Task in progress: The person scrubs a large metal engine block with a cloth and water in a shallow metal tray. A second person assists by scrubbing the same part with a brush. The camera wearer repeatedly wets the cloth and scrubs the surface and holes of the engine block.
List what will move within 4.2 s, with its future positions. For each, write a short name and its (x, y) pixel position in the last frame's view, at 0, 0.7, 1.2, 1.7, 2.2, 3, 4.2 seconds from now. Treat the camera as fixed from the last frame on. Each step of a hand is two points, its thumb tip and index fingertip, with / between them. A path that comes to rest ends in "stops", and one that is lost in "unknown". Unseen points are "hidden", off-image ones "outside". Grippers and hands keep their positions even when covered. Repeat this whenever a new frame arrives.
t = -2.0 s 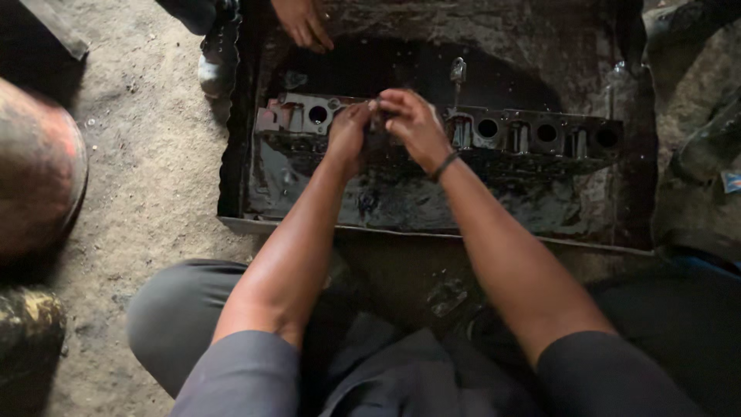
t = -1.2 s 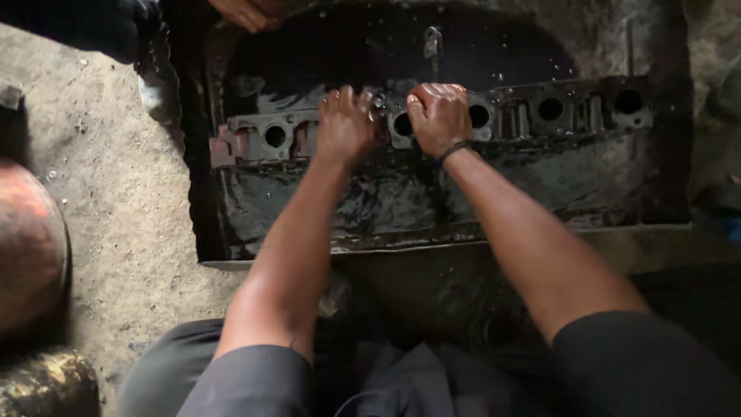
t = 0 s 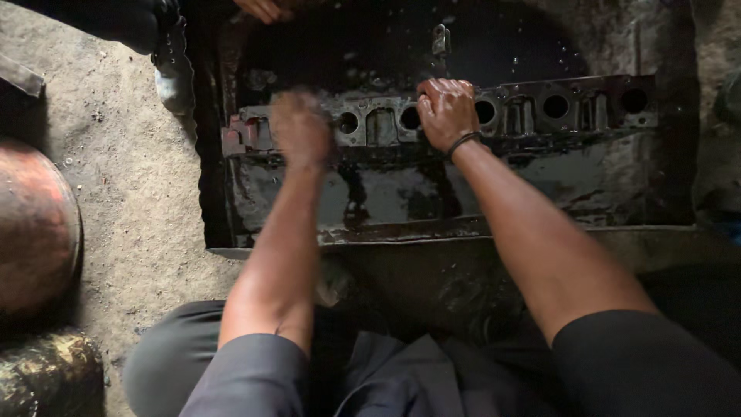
dark wet cloth: (315, 116) (365, 104) (354, 106) (390, 93) (402, 103) (398, 100) (272, 64)
left hand: (310, 112)/(306, 93) (367, 115)/(368, 100) (366, 119)/(363, 104) (382, 80)/(386, 77) (355, 134)/(344, 133) (364, 141)/(344, 129) (362, 147)/(350, 133)
right hand: (423, 98)/(424, 94) (422, 100)/(420, 94) (421, 101)/(421, 95) (381, 111)/(388, 72) (397, 113)/(397, 87) (397, 110)/(396, 91) (261, 40)/(256, 30)

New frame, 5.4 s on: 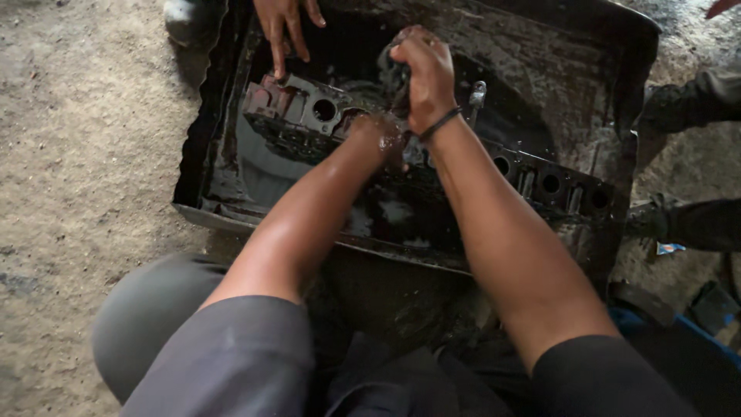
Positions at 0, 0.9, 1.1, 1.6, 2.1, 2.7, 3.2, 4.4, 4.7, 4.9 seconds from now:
dark wet cloth: (396, 72) (431, 219) (441, 230) (418, 227) (430, 222) (431, 216) (422, 233) (417, 225) (424, 184) (428, 146)
left hand: (402, 165)/(387, 143) (400, 166)/(385, 142) (391, 168)/(382, 148) (391, 174)/(374, 154) (395, 176)/(377, 162) (403, 164)/(392, 138) (396, 172)/(376, 156) (406, 162)/(392, 138) (399, 155)/(390, 136) (390, 151)/(389, 136)
right hand: (401, 50)/(412, 59) (427, 234)/(431, 225) (444, 236)/(449, 226) (419, 231)/(419, 228) (424, 230)/(426, 213) (419, 233)/(424, 222) (416, 240)/(418, 222) (414, 233)/(412, 214) (448, 169)/(423, 161) (441, 127)/(425, 124)

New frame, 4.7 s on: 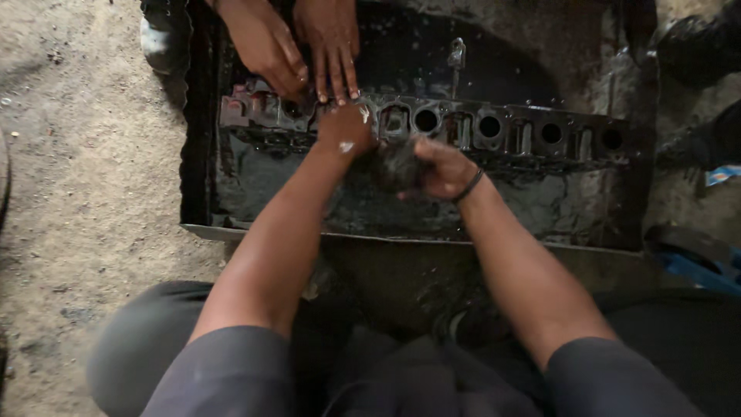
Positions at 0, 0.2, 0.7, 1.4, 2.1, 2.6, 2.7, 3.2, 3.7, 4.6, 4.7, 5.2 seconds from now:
dark wet cloth: (397, 166) (391, 127) (358, 105) (358, 50) (358, 38) (340, 43) (339, 46) (393, 81) (408, 98) (399, 103) (402, 100) (385, 113)
left hand: (375, 139)/(362, 121) (367, 136)/(363, 121) (385, 132)/(383, 103) (382, 153)/(375, 126) (402, 104)/(400, 86) (363, 134)/(365, 114) (359, 134)/(364, 110) (372, 145)/(373, 129) (389, 131)/(400, 96) (391, 85)/(383, 107) (392, 85)/(381, 109) (382, 80)/(373, 109)
right hand: (419, 147)/(393, 143) (399, 104)/(384, 104) (346, 116)/(359, 93) (357, 64)/(354, 26) (361, 44)/(363, 17) (336, 34)/(344, 43) (332, 40)/(339, 48) (395, 93)/(401, 77) (403, 111)/(420, 95) (385, 135)/(378, 119) (383, 130)/(375, 115) (397, 126)/(390, 105)

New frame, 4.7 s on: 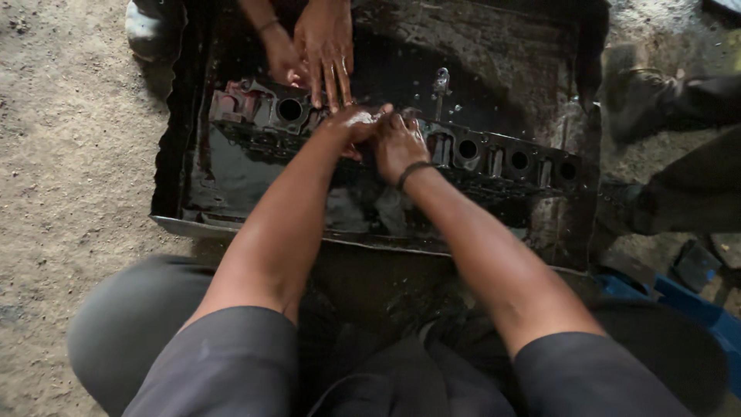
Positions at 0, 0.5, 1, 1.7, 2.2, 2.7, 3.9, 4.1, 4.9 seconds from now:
dark wet cloth: (399, 120) (382, 131) (387, 121) (395, 85) (367, 117) (366, 79) (395, 195) (412, 216) (412, 205)
left hand: (392, 105)/(377, 127) (384, 100)/(368, 126) (384, 102)/(369, 125) (392, 139)/(373, 134) (386, 144)/(370, 128) (386, 143)/(371, 127) (383, 144)/(366, 126) (379, 149)/(360, 131) (377, 161)/(354, 145)
right hand: (379, 147)/(372, 132) (393, 144)/(387, 124) (372, 143)/(379, 121) (424, 74)/(405, 67) (344, 121)/(367, 107) (364, 82)/(358, 65) (380, 200)/(384, 193) (405, 221)/(410, 208) (405, 206)/(408, 198)

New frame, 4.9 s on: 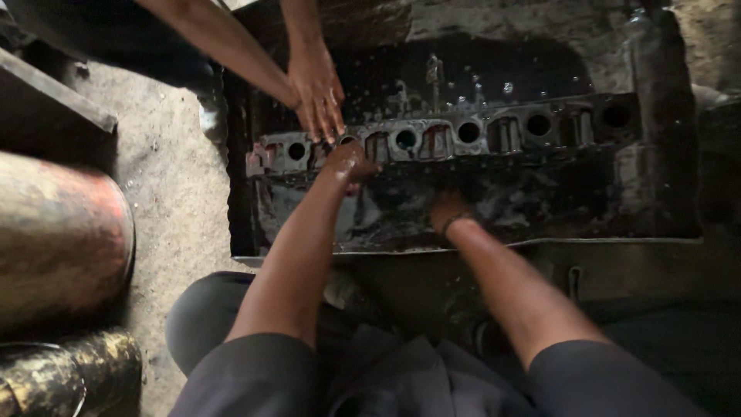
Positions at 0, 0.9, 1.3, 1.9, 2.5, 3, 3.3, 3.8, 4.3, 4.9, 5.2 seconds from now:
dark wet cloth: (442, 197) (444, 205) (448, 193) (448, 205) (366, 149) (358, 124) (329, 119) (373, 117) (334, 86) (313, 90) (314, 93)
left hand: (379, 169)/(358, 159) (371, 164)/(366, 152) (373, 162)/(358, 147) (376, 158)/(353, 141) (374, 133)/(367, 125) (372, 139)/(370, 133) (372, 134)/(372, 129) (372, 140)/(369, 134) (373, 133)/(374, 129) (373, 139)/(372, 135) (379, 138)/(380, 136)
right hand: (435, 200)/(438, 191) (443, 229)/(442, 206) (441, 203)/(441, 189) (445, 225)/(441, 204) (344, 126)/(351, 123) (351, 117)/(358, 110) (322, 85)/(321, 90) (360, 131)/(364, 115) (308, 81)/(339, 44) (294, 100)/(298, 91) (296, 101)/(300, 94)

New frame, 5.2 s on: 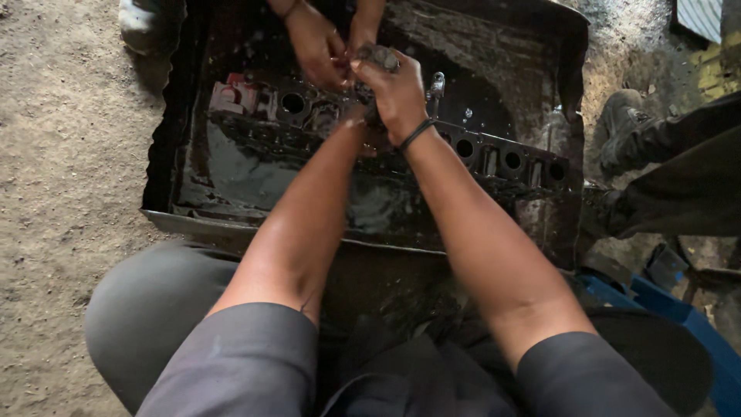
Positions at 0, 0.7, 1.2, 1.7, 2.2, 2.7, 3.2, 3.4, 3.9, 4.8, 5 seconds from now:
dark wet cloth: (374, 65) (394, 47) (411, 236) (416, 228) (412, 227) (403, 230) (400, 239) (430, 218) (401, 231) (412, 233) (408, 231)
left hand: (382, 134)/(379, 132) (380, 137)/(378, 136) (373, 142)/(369, 140) (368, 155)/(363, 158) (402, 130)/(393, 119) (460, 158)/(418, 165) (425, 163)/(412, 154) (432, 156)/(413, 155) (444, 176)/(425, 164) (425, 181)/(406, 169) (413, 171)/(405, 151)
right hand: (355, 65)/(356, 59) (377, 45)/(373, 42) (407, 241)/(408, 236) (409, 237)/(412, 231) (408, 238)/(408, 228) (400, 241)/(403, 223) (403, 226)/(405, 220) (416, 228)/(427, 215) (403, 241)/(398, 228) (408, 240)/(406, 234) (404, 230)/(404, 227)

